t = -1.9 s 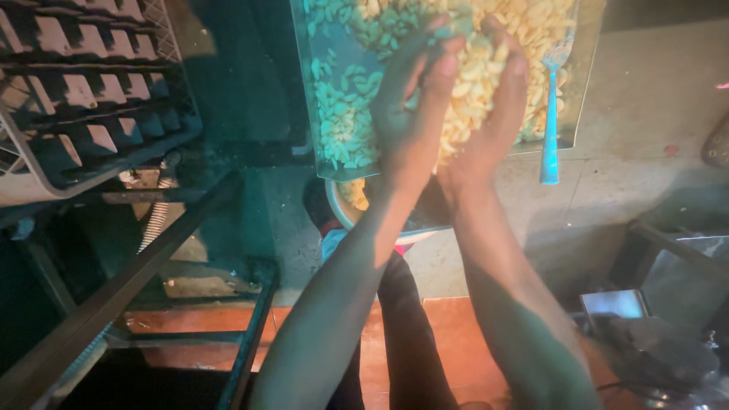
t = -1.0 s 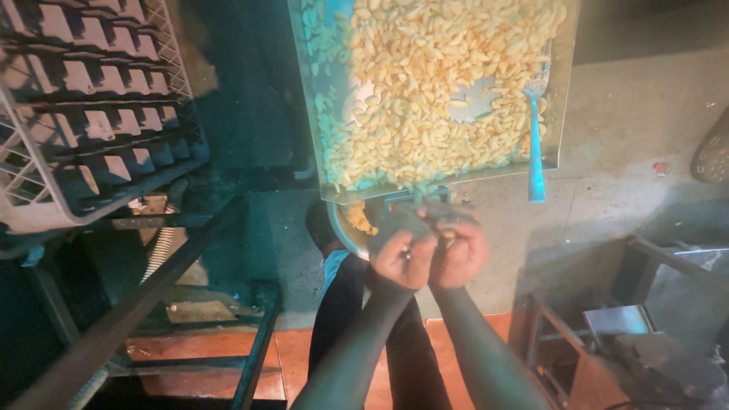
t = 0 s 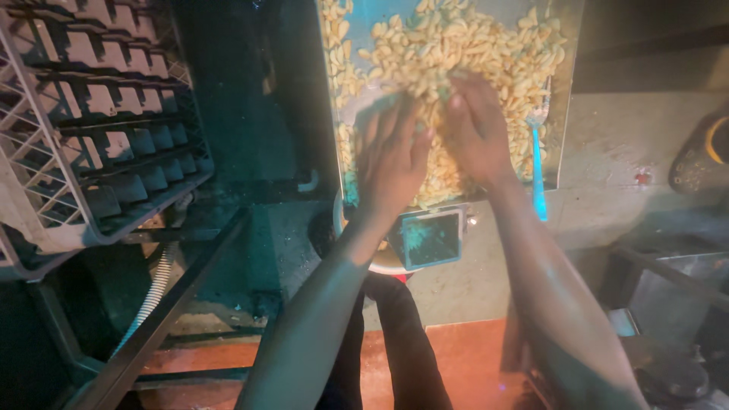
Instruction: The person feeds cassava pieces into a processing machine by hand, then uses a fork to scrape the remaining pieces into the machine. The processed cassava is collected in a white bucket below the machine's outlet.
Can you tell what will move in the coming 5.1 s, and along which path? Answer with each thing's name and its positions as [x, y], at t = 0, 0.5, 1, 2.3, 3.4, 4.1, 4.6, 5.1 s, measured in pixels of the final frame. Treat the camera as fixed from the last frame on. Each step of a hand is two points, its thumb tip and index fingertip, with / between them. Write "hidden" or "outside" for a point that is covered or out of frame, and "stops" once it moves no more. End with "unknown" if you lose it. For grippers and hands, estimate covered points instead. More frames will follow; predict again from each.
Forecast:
pale yellow cassava pieces: [439, 102] [433, 164] [449, 233] [421, 139] [427, 166] [439, 136] [459, 217] [446, 241]
left hand: [427, 128]/[416, 89] [418, 160]/[421, 147] [444, 244]/[442, 233] [381, 154]/[379, 108] [411, 130]/[410, 102] [423, 120]/[431, 104] [457, 218]/[464, 197] [440, 254]/[441, 251]
right hand: [452, 98]/[450, 79] [465, 149]/[443, 137] [480, 234]/[456, 221] [449, 133]/[445, 131] [416, 133]/[409, 120] [471, 118]/[445, 103] [474, 214]/[463, 196] [470, 270]/[449, 253]

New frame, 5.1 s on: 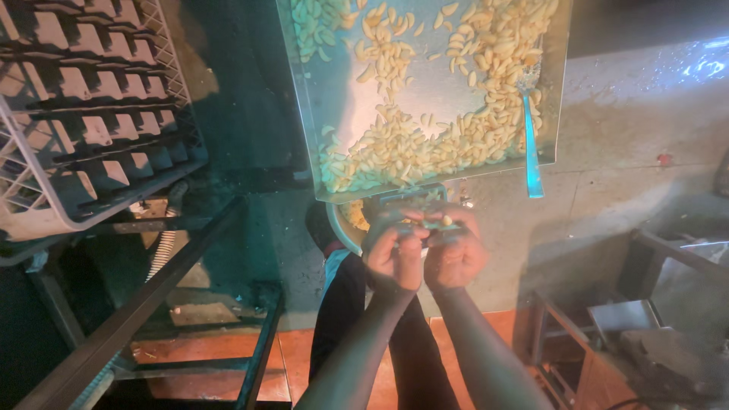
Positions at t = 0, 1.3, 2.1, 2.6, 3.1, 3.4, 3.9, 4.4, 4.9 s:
metal fork: [529, 123] [529, 123] [523, 165] [511, 207] [510, 183] [522, 188] [487, 185] [481, 190] [514, 170]
pale yellow cassava pieces: [431, 224] [442, 122] stops
left hand: [418, 236]/[423, 234] [401, 203]/[391, 176] [411, 223]/[403, 193] [405, 219]/[395, 180] [406, 220]/[398, 183] [405, 216]/[399, 181] [400, 208]/[401, 182] [395, 203]/[400, 182] [389, 167]/[389, 151]
right hand: [454, 254]/[434, 237] [439, 200]/[448, 185] [509, 196]/[516, 184] [523, 239]/[520, 220] [577, 208]/[547, 185] [597, 206]/[564, 187] [540, 199]/[521, 186] [535, 200]/[516, 185] [569, 204]/[550, 183]

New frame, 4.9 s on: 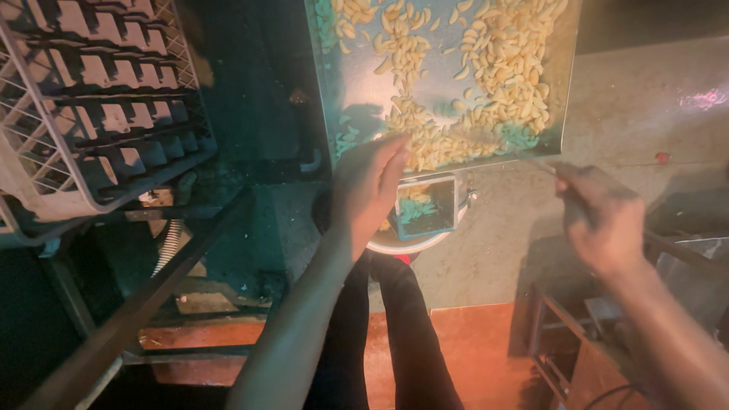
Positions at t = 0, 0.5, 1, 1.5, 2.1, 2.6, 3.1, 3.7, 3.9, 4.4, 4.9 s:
metal fork: [526, 158] [507, 183] [480, 190] [501, 189] outside outside outside outside hidden hidden hidden
pale yellow cassava pieces: [461, 114] [461, 114] [461, 114] [461, 114] [461, 114] [427, 118] [452, 133] [433, 118] [434, 113] [442, 165] [437, 197]
left hand: [405, 156]/[405, 140] [404, 206]/[401, 186] [410, 196]/[409, 168] [406, 179]/[410, 158] [398, 156]/[396, 138] outside [447, 95]/[453, 69] [416, 102]/[411, 78] [421, 89]/[420, 70] [429, 155]/[433, 136] [437, 212]/[431, 208]
right hand: [574, 194]/[556, 174] [576, 230]/[543, 188] [538, 211]/[512, 191] [558, 218]/[536, 192] [574, 37]/[583, 27] [496, 17]/outside [458, 89]/[453, 66] [462, 87]/[458, 73] [455, 83]/[438, 74] [466, 151]/[449, 136] [476, 208]/[454, 211]

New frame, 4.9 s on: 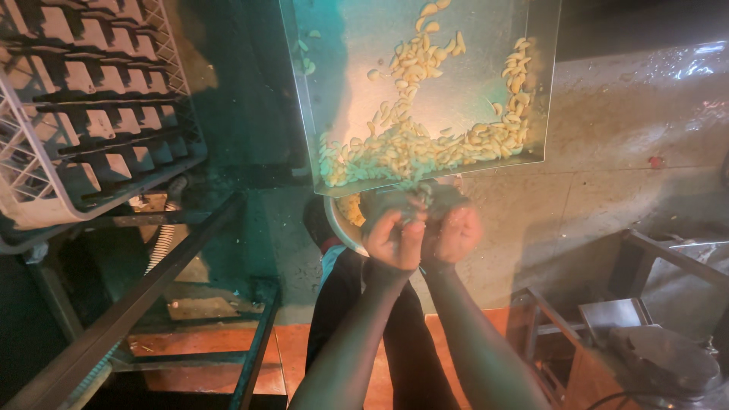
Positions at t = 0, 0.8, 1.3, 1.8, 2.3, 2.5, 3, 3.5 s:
pale yellow cassava pieces: [421, 203] [434, 130] [388, 153] [402, 141] [413, 144] [409, 114] [404, 114] [423, 110]
left hand: [419, 219]/[414, 214] [364, 200]/[365, 156] [338, 223]/[339, 194] [375, 194]/[364, 167] [397, 162]/[360, 122] [408, 154]/[390, 120] [394, 120]/[389, 98] [399, 101]/[416, 90]
right hand: [459, 215]/[438, 217] [393, 193]/[408, 165] [387, 180]/[379, 161] [427, 148]/[423, 139] [455, 136]/[490, 121] [418, 132]/[444, 117] [414, 112]/[408, 100] [454, 100]/[426, 84]

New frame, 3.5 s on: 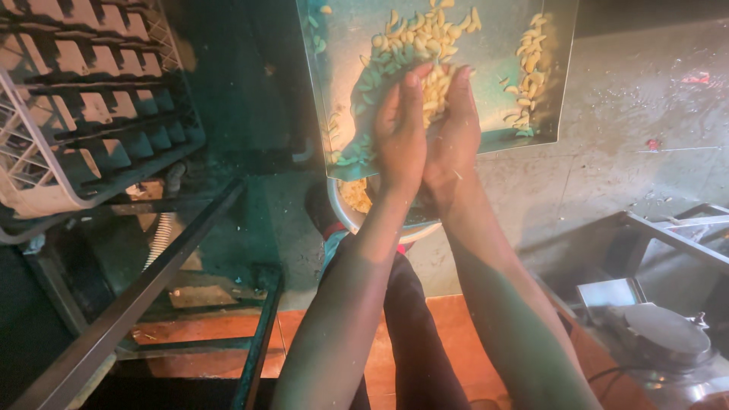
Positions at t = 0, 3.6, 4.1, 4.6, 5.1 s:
pale yellow cassava pieces: [435, 91] [437, 108] [432, 58] [376, 43] [376, 43]
left hand: [413, 82]/[429, 69] [377, 121]/[361, 94] [392, 129]/[377, 104] [395, 143]/[390, 118] [393, 154]/[382, 123]
right hand: [468, 80]/[438, 63] [434, 81]/[462, 59] [496, 44]/[526, 19] [417, 4]/outside outside

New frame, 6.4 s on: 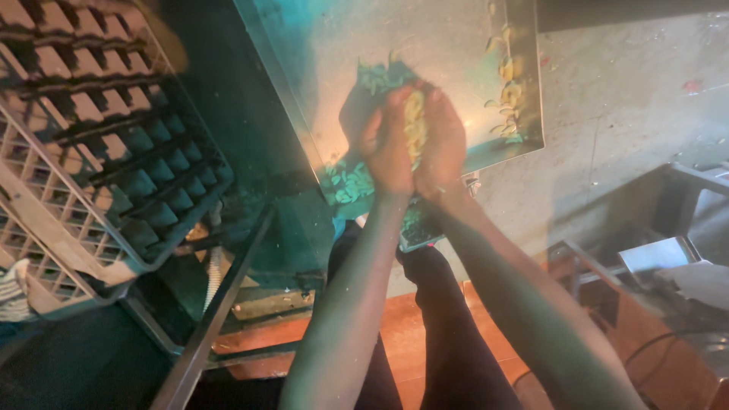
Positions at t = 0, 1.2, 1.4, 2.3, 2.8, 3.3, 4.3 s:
metal fork: outside outside outside outside outside outside [351, 25]
pale yellow cassava pieces: [415, 128] [424, 223] [397, 152] [414, 152] [394, 156] [394, 156] [401, 155]
left hand: [397, 101]/[406, 87] [411, 244]/[419, 230] [407, 246]/[406, 230] [390, 102]/[371, 67] [398, 54]/[390, 18] [384, 39]/outside [364, 93]/[366, 62]
right hand: [436, 97]/[413, 86] [453, 234]/[431, 225] [447, 229]/[434, 219] [471, 107]/[476, 74] [456, 11]/outside outside [449, 131]/[436, 111]

